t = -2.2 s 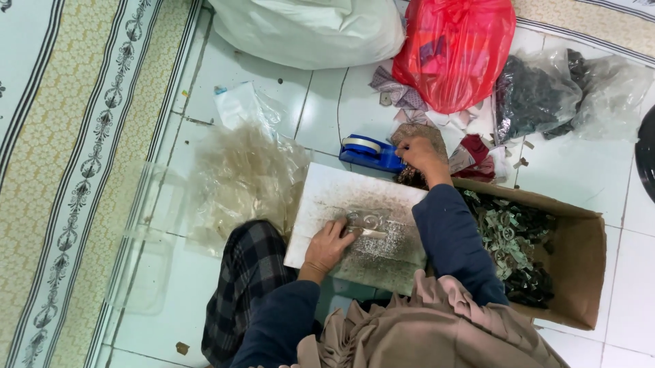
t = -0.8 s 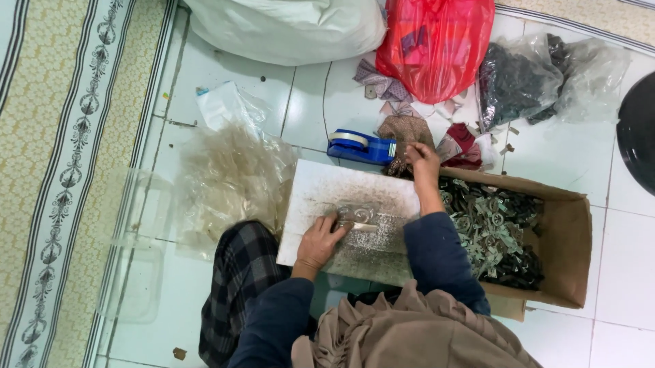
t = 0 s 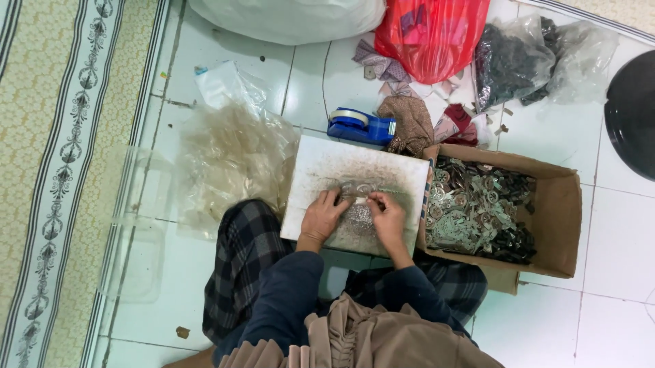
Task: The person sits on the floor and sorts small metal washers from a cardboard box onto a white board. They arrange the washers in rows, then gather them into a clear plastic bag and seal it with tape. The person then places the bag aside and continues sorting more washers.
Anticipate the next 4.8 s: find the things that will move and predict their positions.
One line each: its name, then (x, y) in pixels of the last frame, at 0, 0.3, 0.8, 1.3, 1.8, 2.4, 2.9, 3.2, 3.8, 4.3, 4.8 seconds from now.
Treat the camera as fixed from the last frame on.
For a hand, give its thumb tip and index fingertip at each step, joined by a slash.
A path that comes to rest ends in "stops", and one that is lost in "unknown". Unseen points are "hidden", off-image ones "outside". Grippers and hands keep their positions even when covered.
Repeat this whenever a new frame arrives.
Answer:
small clear plastic bag of washers: (357, 194) (360, 192) (359, 195) (310, 202) (197, 254) (132, 283) (156, 267) (157, 251) (178, 237) (178, 238) (187, 240)
clear plastic container: (133, 261) (133, 261) (133, 261) (133, 261) (133, 261) (133, 261) (133, 261) (133, 261) (189, 265) (200, 265) (189, 266)
left hand: (343, 200)/(345, 206) (342, 199)/(344, 205) (343, 204)/(345, 198) (298, 214)/(283, 196) (191, 266)/(186, 259) (120, 298)/(125, 298) (145, 279)/(148, 279) (158, 277)/(136, 276) (200, 286)/(194, 273) (207, 287)/(205, 271) (202, 264)/(199, 249)
right hand: (366, 200)/(369, 196) (366, 200)/(377, 188) (367, 200)/(377, 194) (318, 209)/(322, 198) (192, 253)/(188, 238) (167, 272)/(155, 273) (146, 270)/(160, 257) (158, 250)/(165, 239) (184, 243)/(181, 236) (183, 240)/(173, 232) (195, 237)/(189, 228)

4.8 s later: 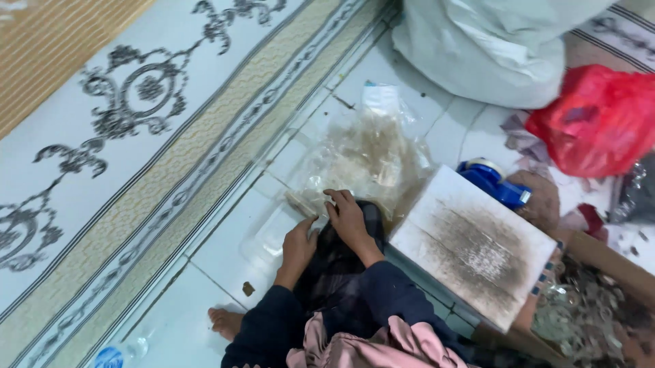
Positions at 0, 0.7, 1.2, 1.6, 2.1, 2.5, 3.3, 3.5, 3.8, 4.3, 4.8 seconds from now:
brown patterned cloth: (538, 199) (538, 199) (537, 191) (608, 203) (445, 326) (462, 309) (470, 332) (444, 303) (442, 296) (463, 315) (449, 311)
left hand: (316, 229)/(316, 216) (486, 239)/(498, 235) (481, 238)/(496, 236) (482, 238)/(494, 239) (371, 354)/(381, 336) (496, 310)/(488, 267) (484, 329)/(494, 280) (479, 309)/(457, 258) (469, 257)/(460, 258) (498, 284)/(499, 291) (511, 284)/(505, 302)
right hand: (327, 202)/(325, 193) (530, 240)/(528, 232) (526, 200)/(523, 201) (623, 237)/(617, 233) (517, 330)/(518, 290) (513, 327)/(490, 292) (543, 293)/(505, 255) (499, 303)/(463, 278) (529, 322)/(486, 280) (527, 331)/(491, 293) (533, 327)/(471, 313)

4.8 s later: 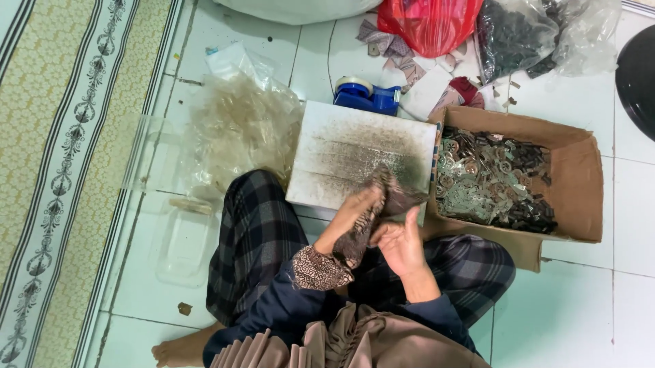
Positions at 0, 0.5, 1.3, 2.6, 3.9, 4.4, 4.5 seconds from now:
brown patterned cloth: (356, 233) (363, 227) (364, 235) (418, 92) stops
left hand: (378, 184)/(382, 202) (369, 182)/(378, 181) (376, 182)/(380, 178) (380, 183)/(393, 183) (447, 164)/(446, 147) (445, 171)/(449, 149) (446, 171)/(449, 146)
right hand: (420, 212)/(368, 226) (383, 221)/(385, 212) (401, 203)/(393, 189) (440, 80)/(441, 74) (467, 154)/(475, 146) stops

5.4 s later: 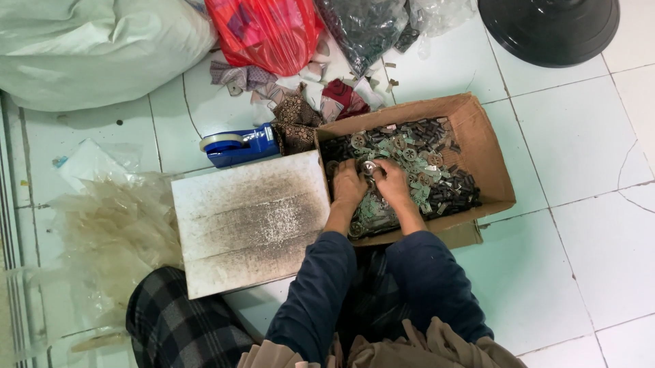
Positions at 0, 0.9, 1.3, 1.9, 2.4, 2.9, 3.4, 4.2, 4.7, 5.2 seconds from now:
round metal washer: hidden hidden hidden hidden (311, 195) (258, 181) stops
left hand: (362, 175)/(355, 162) (362, 226)/(363, 217) (351, 223)/(353, 221) (354, 217)/(358, 221) (300, 207)/(302, 199) (243, 187)/(241, 181) (243, 186)/(240, 181) (358, 199)/(360, 188) (356, 191)/(358, 184) (318, 188)/(317, 177)
right hand: (375, 167)/(372, 162) (379, 220)/(372, 211) (375, 221)/(376, 207) (373, 223)/(370, 207) (314, 199)/(312, 192) (254, 180)/(253, 174) (253, 180)/(257, 176) (374, 192)/(371, 179) (369, 187)/(372, 187) (328, 184)/(329, 175)

